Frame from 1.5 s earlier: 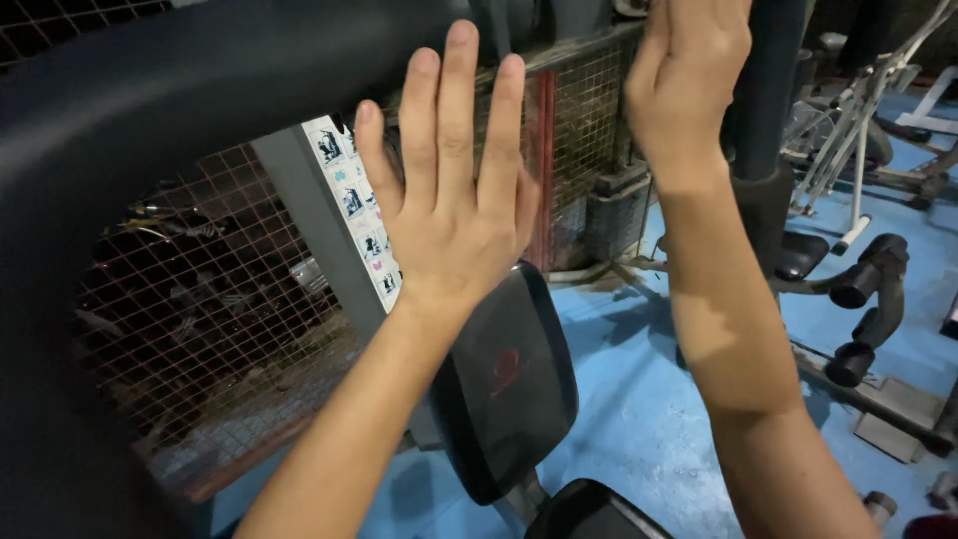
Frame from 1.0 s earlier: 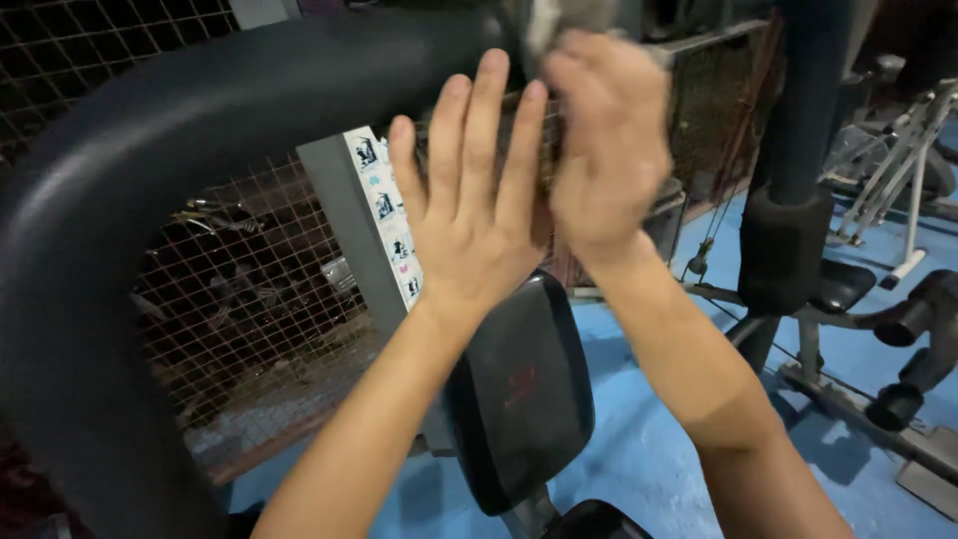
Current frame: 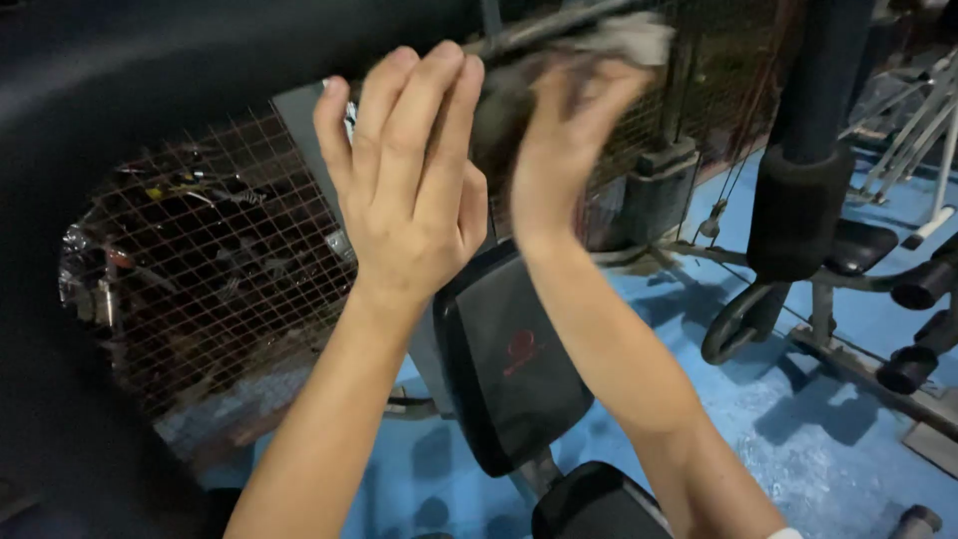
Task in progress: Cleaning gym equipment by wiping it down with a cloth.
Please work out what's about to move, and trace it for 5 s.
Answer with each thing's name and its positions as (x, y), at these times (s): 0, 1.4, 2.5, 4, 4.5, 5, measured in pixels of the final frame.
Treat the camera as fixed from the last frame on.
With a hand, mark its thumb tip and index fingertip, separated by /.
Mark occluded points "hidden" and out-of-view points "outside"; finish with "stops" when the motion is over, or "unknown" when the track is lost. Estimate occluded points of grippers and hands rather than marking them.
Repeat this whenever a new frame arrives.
grey cleaning cloth: (599, 52) (546, 78) (603, 58) hidden hidden (192, 333)
left hand: (455, 132)/(469, 60) (433, 229)/(397, 184) (542, 211)/(537, 167) (18, 330)/(42, 268) outside (144, 413)/(129, 365)
right hand: (548, 75)/(579, 56) (567, 92)/(592, 72) (620, 35)/(663, 3) unknown

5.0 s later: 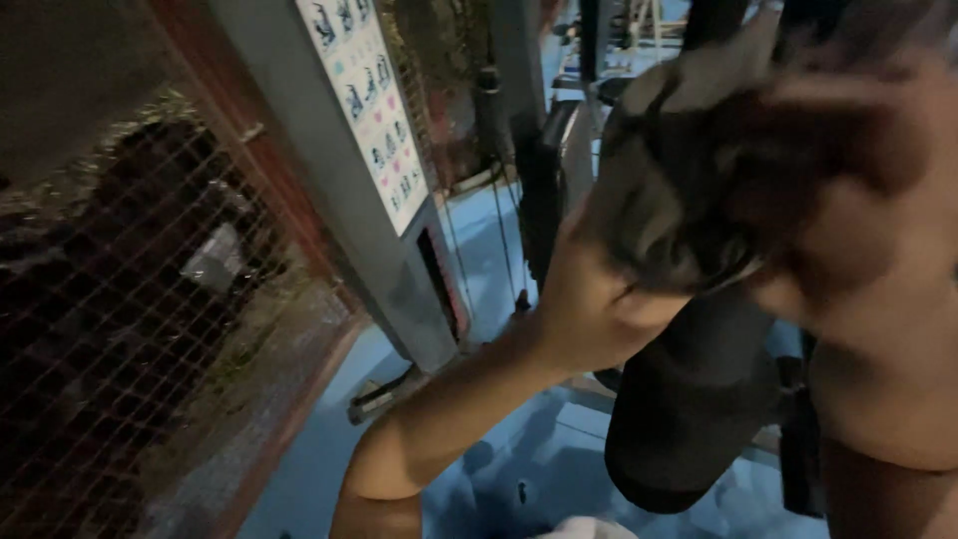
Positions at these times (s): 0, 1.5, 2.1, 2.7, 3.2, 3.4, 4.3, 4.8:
grey cleaning cloth: (696, 165) (669, 297) (672, 77) (640, 105) (696, 84) (668, 129) (661, 162) (687, 108)
left hand: (688, 268)/(683, 209) (628, 300)/(639, 294) (591, 240)/(605, 229) (601, 236)/(612, 225) (614, 220)/(623, 202) (614, 209)/(626, 191) (619, 229)/(630, 219) (610, 221)/(622, 210)
right hand: (730, 270)/(736, 193) (685, 310)/(709, 288) (664, 100)/(672, 59) (631, 123)/(641, 81) (675, 129)/(712, 66) (672, 139)/(685, 116) (663, 197)/(675, 155) (676, 121)/(722, 81)

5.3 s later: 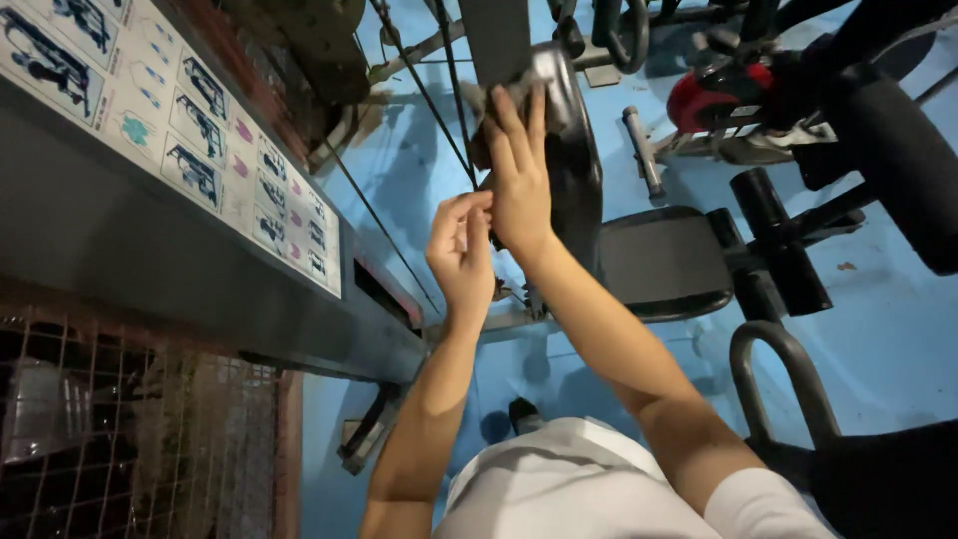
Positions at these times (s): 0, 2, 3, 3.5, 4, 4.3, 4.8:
grey cleaning cloth: (509, 108) hidden hidden hidden outside hidden hidden

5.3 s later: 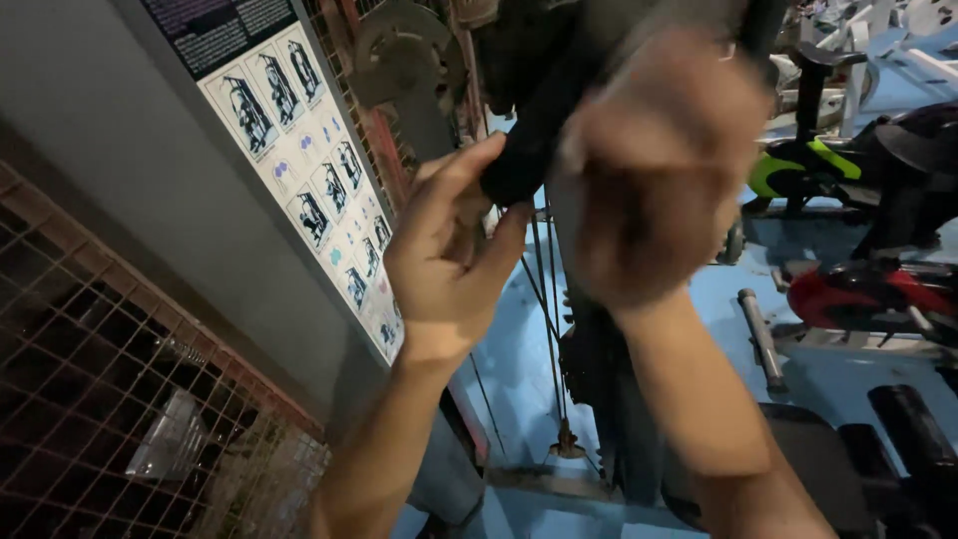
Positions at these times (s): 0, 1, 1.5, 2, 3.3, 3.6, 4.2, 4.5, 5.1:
grey cleaning cloth: (636, 45) (681, 120) hidden hidden hidden hidden (610, 298) (619, 310) (594, 281)
left hand: (526, 217)/(493, 142) (546, 205)/(513, 145) (563, 218)/(480, 158) (565, 220)/(524, 162) (541, 254)/(522, 219) (518, 256)/(509, 217) (586, 367)/(587, 333) (585, 393)/(580, 361) (547, 391)/(549, 365)
right hand: (578, 164)/(577, 135) (679, 151)/(749, 89) (591, 107)/(588, 124) unknown

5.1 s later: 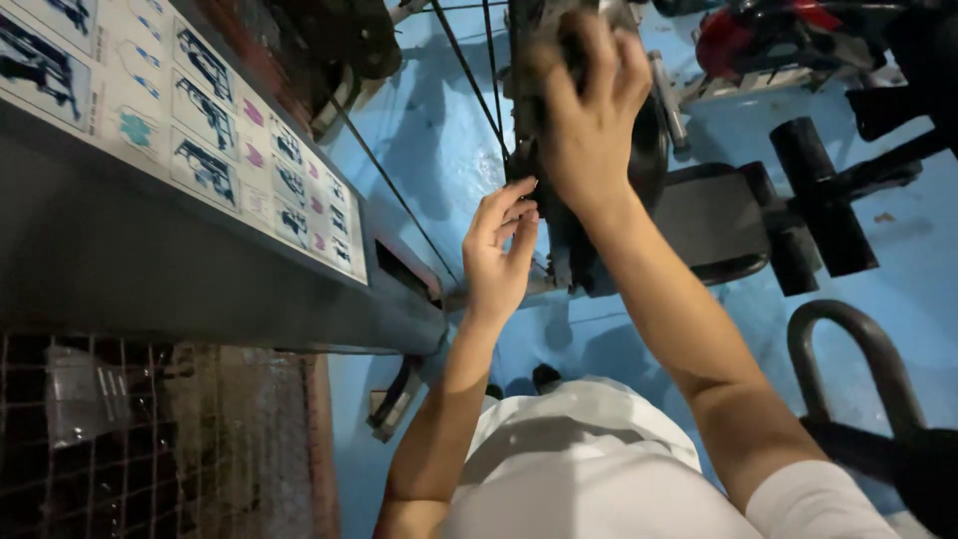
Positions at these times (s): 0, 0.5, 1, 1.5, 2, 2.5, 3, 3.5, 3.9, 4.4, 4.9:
grey cleaning cloth: (561, 45) (524, 78) (597, 157) (602, 197) (588, 158) (595, 221) (693, 300) (922, 371) outside outside (949, 259)
left hand: (538, 219)/(530, 186) (514, 228)/(515, 202) (551, 231)/(549, 195) (563, 245)/(559, 206) (557, 251)/(554, 209) (568, 257)/(569, 231) (676, 316)/(688, 292) (937, 387)/(950, 362) outside outside outside
right hand: (535, 85)/(534, 46) (503, 106)/(496, 84) (569, 178)/(584, 152) (575, 205)/(591, 193) (556, 181)/(573, 159) (587, 236)/(608, 210) (682, 315)/(712, 292) (870, 377)/(944, 380) outside outside (930, 278)/outside

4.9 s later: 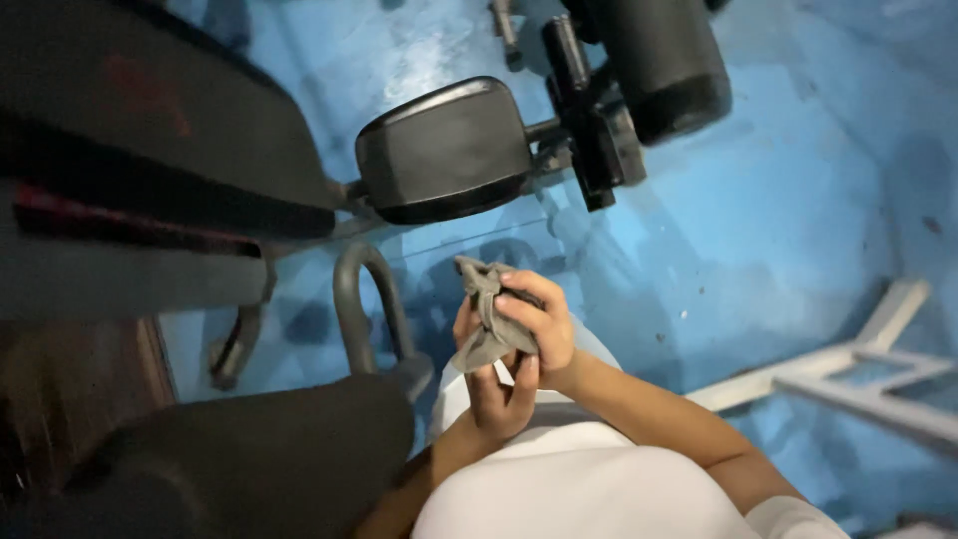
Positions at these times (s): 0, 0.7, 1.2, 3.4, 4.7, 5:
grey cleaning cloth: (488, 314) (370, 297) (227, 246) hidden outside outside
left hand: (532, 357)/(494, 324) (411, 304)/(374, 288) (255, 241)/(236, 244) outside outside outside
right hand: (486, 330)/(501, 301) (394, 328)/(364, 263) (266, 269)/(214, 201) unknown

